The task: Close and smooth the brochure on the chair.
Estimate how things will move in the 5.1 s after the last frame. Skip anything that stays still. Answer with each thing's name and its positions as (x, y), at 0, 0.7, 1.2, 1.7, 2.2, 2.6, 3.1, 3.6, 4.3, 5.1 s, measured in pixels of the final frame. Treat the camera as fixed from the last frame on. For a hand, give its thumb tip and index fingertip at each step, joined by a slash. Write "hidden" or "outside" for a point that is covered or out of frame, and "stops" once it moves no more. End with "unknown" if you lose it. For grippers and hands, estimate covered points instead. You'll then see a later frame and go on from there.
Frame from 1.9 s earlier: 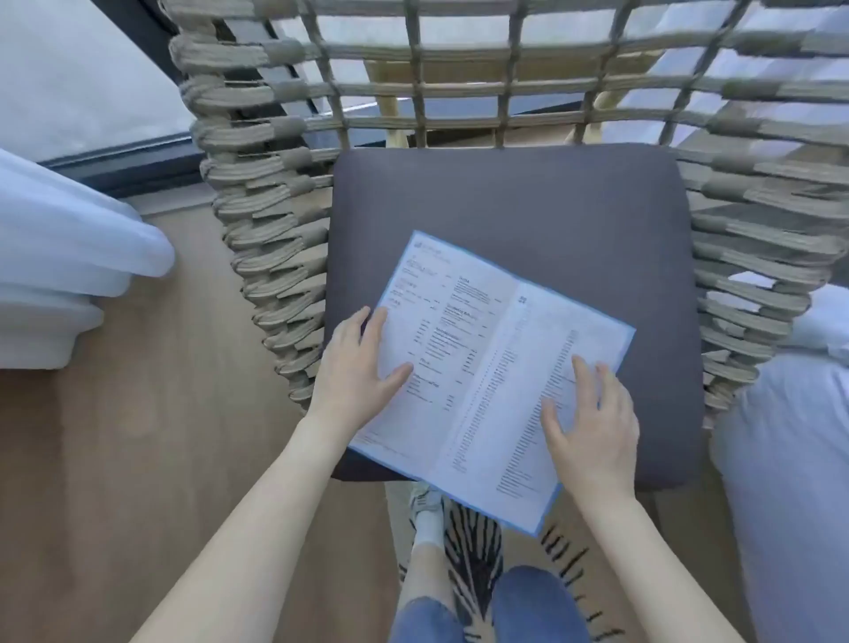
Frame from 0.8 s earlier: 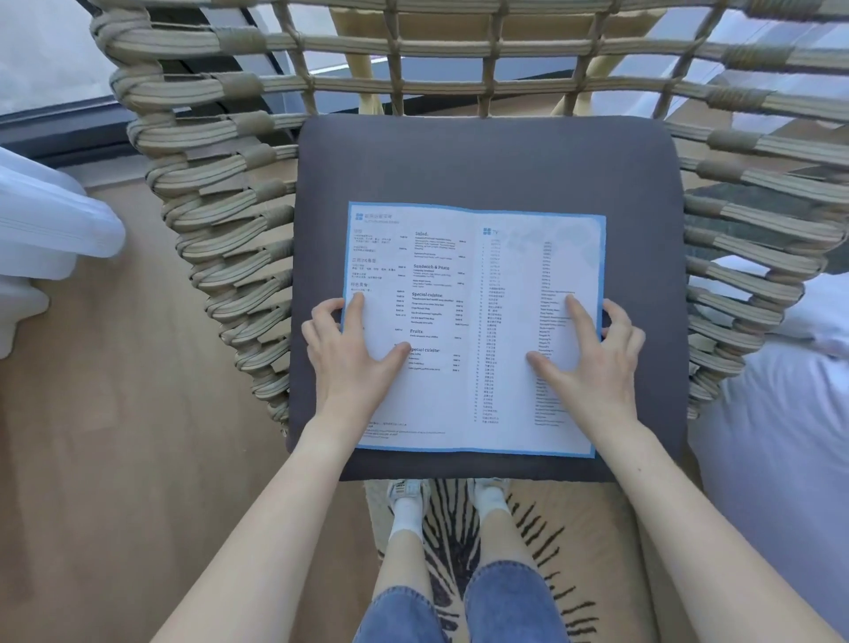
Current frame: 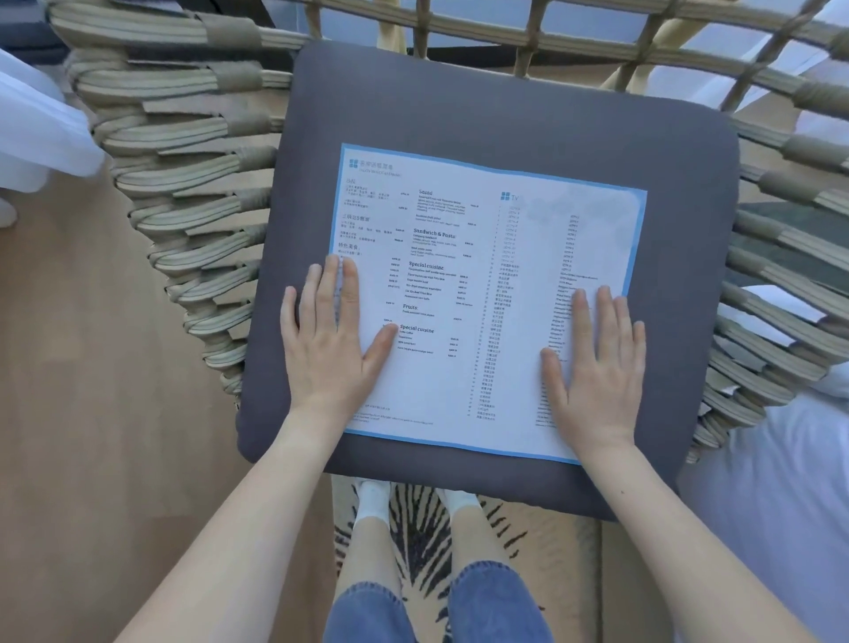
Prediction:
white brochure with blue border: (480, 305) (476, 312) (486, 321) (575, 336) (592, 337) (563, 331) (552, 328) (567, 328) (546, 328) (550, 323)
left hand: (388, 317)/(342, 262) (373, 323)/(332, 264) (372, 324)/(359, 267) (537, 347)/(550, 280) (591, 347)/(613, 287) (629, 358)/(604, 283) (624, 366)/(598, 300) (552, 251)/(564, 192) (514, 242)/(518, 192) (507, 388)/(514, 336)
right hand: (555, 341)/(589, 293) (574, 353)/(623, 297) (562, 376)/(629, 313) (563, 375)/(631, 313) (597, 363)/(636, 312) (685, 365)/(699, 317) (671, 366)/(682, 317) (618, 256)/(638, 203) (611, 254)/(627, 211) (539, 384)/(557, 338)

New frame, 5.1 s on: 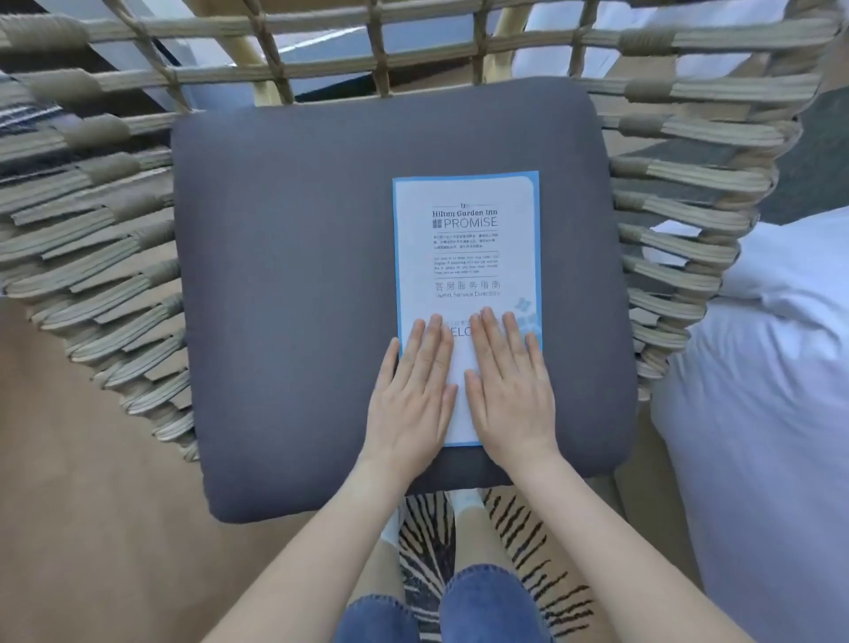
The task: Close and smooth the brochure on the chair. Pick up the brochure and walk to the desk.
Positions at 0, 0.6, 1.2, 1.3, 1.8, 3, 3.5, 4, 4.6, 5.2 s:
white brochure with blue border: (468, 308) (468, 307) (473, 314) (471, 316) (472, 349) hidden hidden hidden hidden hidden
left hand: (447, 379)/(440, 329) (421, 383)/(413, 331) (410, 354)/(395, 280) (421, 347)/(405, 278) (428, 364)/(422, 286) unknown
right hand: (474, 367)/(481, 319) (513, 374)/(528, 323) (548, 309)/(560, 266) (533, 313)/(545, 269) (520, 345)/(531, 287) unknown

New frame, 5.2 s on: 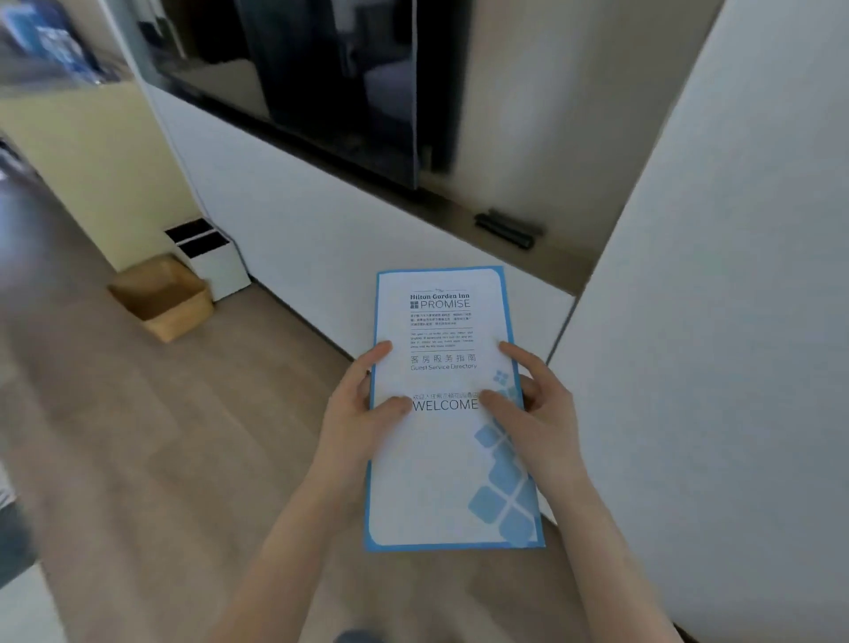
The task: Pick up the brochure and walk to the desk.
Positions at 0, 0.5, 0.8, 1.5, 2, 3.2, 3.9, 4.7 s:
white brochure with blue border: (447, 403) (234, 291) (146, 253) (20, 180) outside outside outside outside
left hand: (404, 408)/(394, 355) (203, 301)/(175, 273) (113, 262)/(82, 242) outside outside outside outside outside
right hand: (486, 399)/(498, 351) (259, 278)/(255, 242) (173, 241)/(161, 209) (39, 173)/(18, 149) outside outside outside outside

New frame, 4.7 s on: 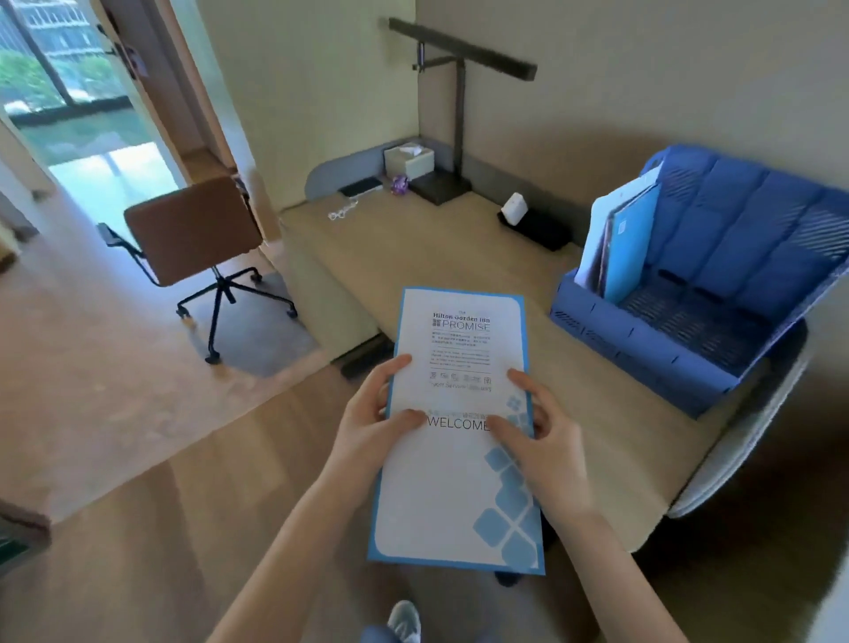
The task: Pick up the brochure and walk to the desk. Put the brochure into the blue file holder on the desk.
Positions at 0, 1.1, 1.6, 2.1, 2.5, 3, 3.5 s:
white brochure with blue border: (459, 422) (662, 319) (683, 251) (663, 218) (632, 234) (621, 238) (621, 237)
left hand: (423, 420)/(413, 365) (626, 303)/(650, 267) (640, 250)/(665, 209) (636, 235)/(652, 193) (612, 263)/(628, 225) (610, 272)/(619, 236) (614, 273)/(624, 236)
right hand: (491, 420)/(511, 377) (686, 333)/(722, 314) (693, 289)/(733, 247) (677, 249)/(697, 206) (642, 265)/(651, 223) (633, 267)/(641, 223) (634, 267)/(643, 221)

